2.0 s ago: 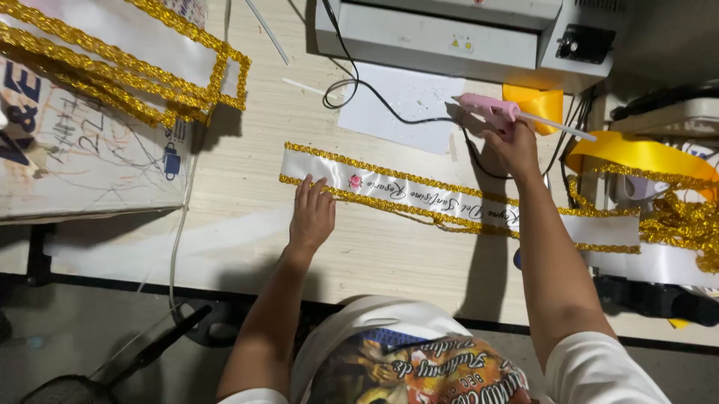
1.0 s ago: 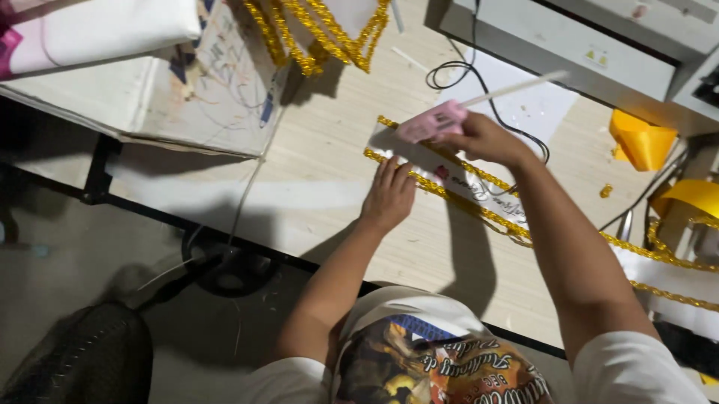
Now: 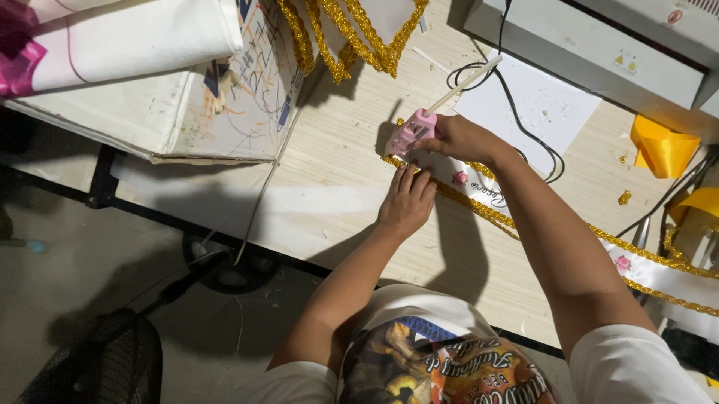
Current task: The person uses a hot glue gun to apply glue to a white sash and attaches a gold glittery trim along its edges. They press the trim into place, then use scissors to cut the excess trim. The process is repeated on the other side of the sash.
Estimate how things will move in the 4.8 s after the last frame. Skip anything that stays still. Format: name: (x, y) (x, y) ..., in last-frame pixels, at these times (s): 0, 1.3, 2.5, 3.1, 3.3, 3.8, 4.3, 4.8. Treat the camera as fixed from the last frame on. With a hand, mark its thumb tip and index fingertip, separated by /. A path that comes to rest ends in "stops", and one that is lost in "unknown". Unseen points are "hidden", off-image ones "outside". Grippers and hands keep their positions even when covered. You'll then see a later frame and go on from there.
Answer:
pink hot glue gun: (413, 131) (437, 102) (622, 145) (614, 131) stops
strip of gold glittery trim: (506, 230) (506, 230) (506, 230) (554, 241) (546, 229) (486, 160) (478, 195) (476, 215)
left hand: (432, 197)/(430, 183) (435, 194)/(432, 183) (453, 203)/(452, 199) (460, 183)/(462, 175) (440, 152)/(436, 148) (376, 116)/(380, 117) (373, 105)/(375, 106) (429, 137)/(433, 135)
right hand: (418, 146)/(423, 139) (440, 118)/(449, 113) (617, 159)/(618, 155) (523, 179)/(522, 167) (471, 143)/(458, 131) (424, 124)/(426, 130) (577, 273)/(565, 274) (541, 272)/(550, 249)

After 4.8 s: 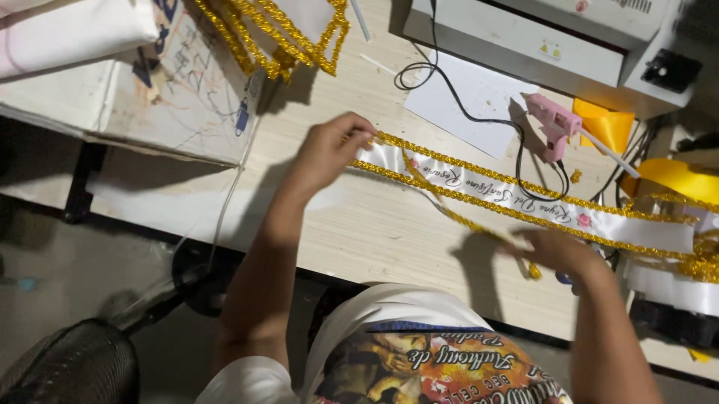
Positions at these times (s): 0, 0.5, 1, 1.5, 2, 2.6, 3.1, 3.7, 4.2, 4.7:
strip of gold glittery trim: (444, 210) (443, 173) (409, 141) (404, 145) (403, 146) (433, 155) stops
left hand: (369, 135)/(373, 134) (331, 139)/(332, 139) (336, 148)/(336, 147) (338, 147)/(332, 146) (337, 149)/(335, 146) (327, 154)/(325, 147) (338, 171)/(336, 160) (338, 171)/(336, 161) (340, 170)/(338, 161) (340, 161)/(335, 148)
right hand: (507, 252)/(514, 230) (356, 118)/(358, 118) (344, 123)/(341, 119) (341, 125)/(342, 118) (340, 123)/(341, 117) (341, 132)/(337, 122) (351, 137)/(342, 125) (357, 135)/(343, 124) (354, 162)/(338, 129) (365, 126)/(351, 113)

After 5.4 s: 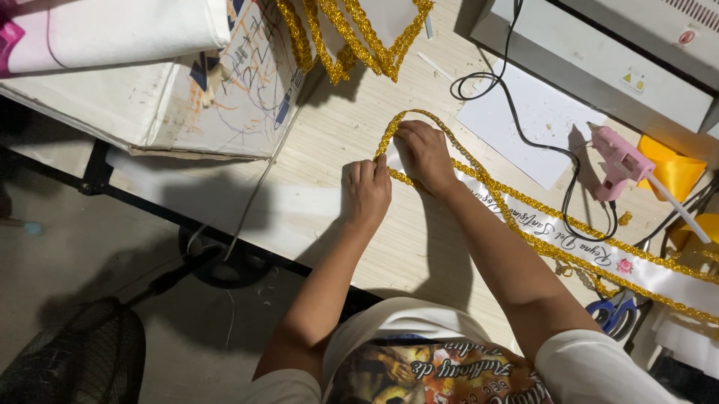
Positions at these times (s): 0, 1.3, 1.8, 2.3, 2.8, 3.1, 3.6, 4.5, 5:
right hand: (400, 146)/(397, 132) (403, 152)/(401, 141) (403, 140)/(403, 134) (408, 141)/(406, 141) (396, 166)/(392, 151) (400, 136)/(398, 134) (384, 168)/(383, 163) (410, 118)/(411, 115) (415, 119)/(412, 115)

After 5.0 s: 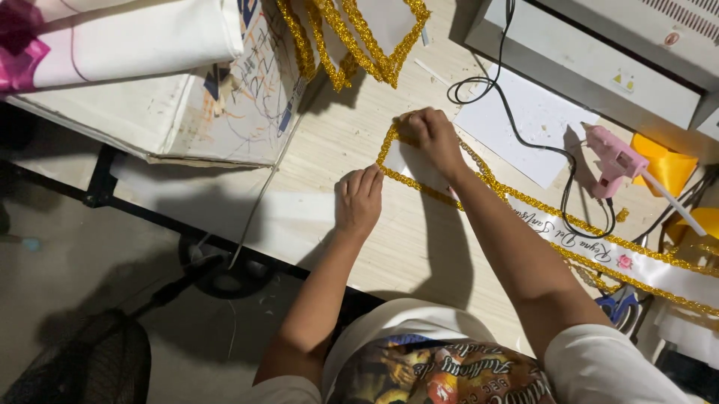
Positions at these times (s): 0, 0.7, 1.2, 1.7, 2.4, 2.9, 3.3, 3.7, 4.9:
white sash with gold edging: (534, 222) (534, 222) (534, 222) (534, 222) (559, 244) (559, 243) (554, 241) (560, 247) (546, 232)
strip of gold glittery trim: (486, 174) (487, 175) (485, 176) (482, 176) (432, 131) (426, 131) (429, 130) (470, 188) (470, 188)
left hand: (381, 179)/(379, 170) (380, 180)/(379, 171) (377, 183)/(381, 163) (376, 188)/(380, 169) (372, 173)/(372, 161) (394, 131)/(389, 132) (397, 141)/(391, 145) (385, 147)/(383, 144) (377, 147)/(378, 117)
right hand: (412, 125)/(409, 121) (396, 155)/(393, 148) (399, 138)/(394, 142) (405, 153)/(396, 132) (456, 98)/(449, 106) (446, 102)/(439, 109) (451, 101)/(447, 107) (457, 104)/(459, 105) (524, 198)/(526, 191)

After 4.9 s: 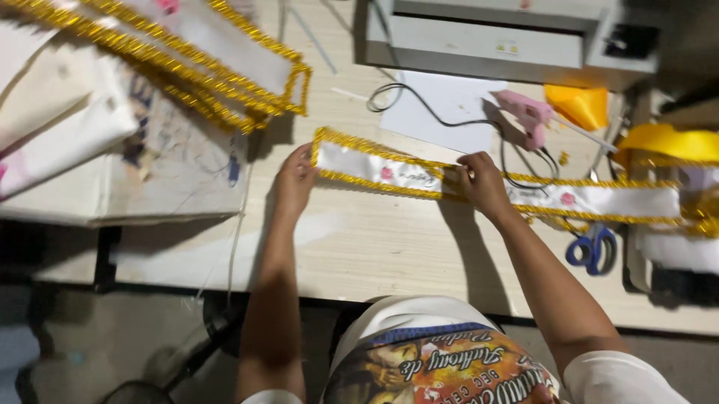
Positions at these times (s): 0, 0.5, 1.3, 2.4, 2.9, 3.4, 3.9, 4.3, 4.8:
white sash with gold edging: (506, 193) (493, 200) (488, 199) (501, 187) (505, 200) (497, 203) (495, 204) (494, 205) (492, 210)
strip of gold glittery trim: (433, 164) (433, 164) (433, 164) (416, 159) (409, 160) (409, 157) stops
blue-handled scissors: (592, 242) (621, 250) (662, 293) (469, 196) (433, 177) (422, 170) (420, 171) stops
left hand: (319, 169)/(310, 145) (328, 175)/(325, 169) (311, 159)/(313, 163) (342, 168)/(346, 148) (353, 166)/(355, 135) (369, 165)/(370, 139) (375, 166)/(377, 141) (376, 165)/(378, 143) (379, 168)/(381, 145)
right hand: (458, 169)/(458, 163) (623, 262)/(628, 253) (667, 323)/(677, 316) (473, 225)/(474, 207) (450, 207)/(439, 190) (445, 202)/(424, 186) (444, 205)/(420, 187) (445, 209)/(425, 192) (444, 207)/(416, 194)

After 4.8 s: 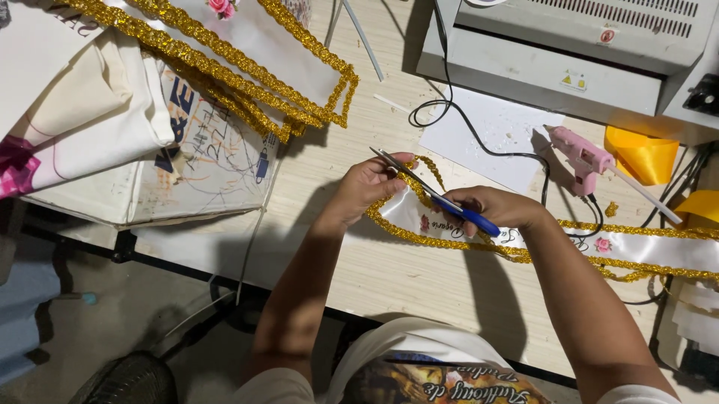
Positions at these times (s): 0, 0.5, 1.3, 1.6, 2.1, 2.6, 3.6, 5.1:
white sash with gold edging: (515, 238) (514, 240) (479, 223) (518, 229) (532, 234) (521, 230) (530, 235) (430, 140)
strip of gold glittery trim: (437, 175) (442, 181) (540, 305) stops
blue-handled scissors: (443, 200) (444, 205) (487, 220) (513, 278) (515, 284) (531, 342) stops
left hand: (404, 185)/(410, 160) (406, 188)/(414, 163) (394, 190)/(393, 144) (404, 173)/(405, 127) (450, 166)/(455, 118) (494, 239)/(516, 187) (455, 217)/(444, 210) (231, 110)/(284, 120)
right hand: (465, 241)/(437, 216) (464, 246)/(437, 215) (493, 262)/(491, 222) (528, 305)/(529, 276) (532, 301)/(533, 279) (502, 224)/(493, 220) (537, 188)/(526, 179) (419, 81)/(407, 89)

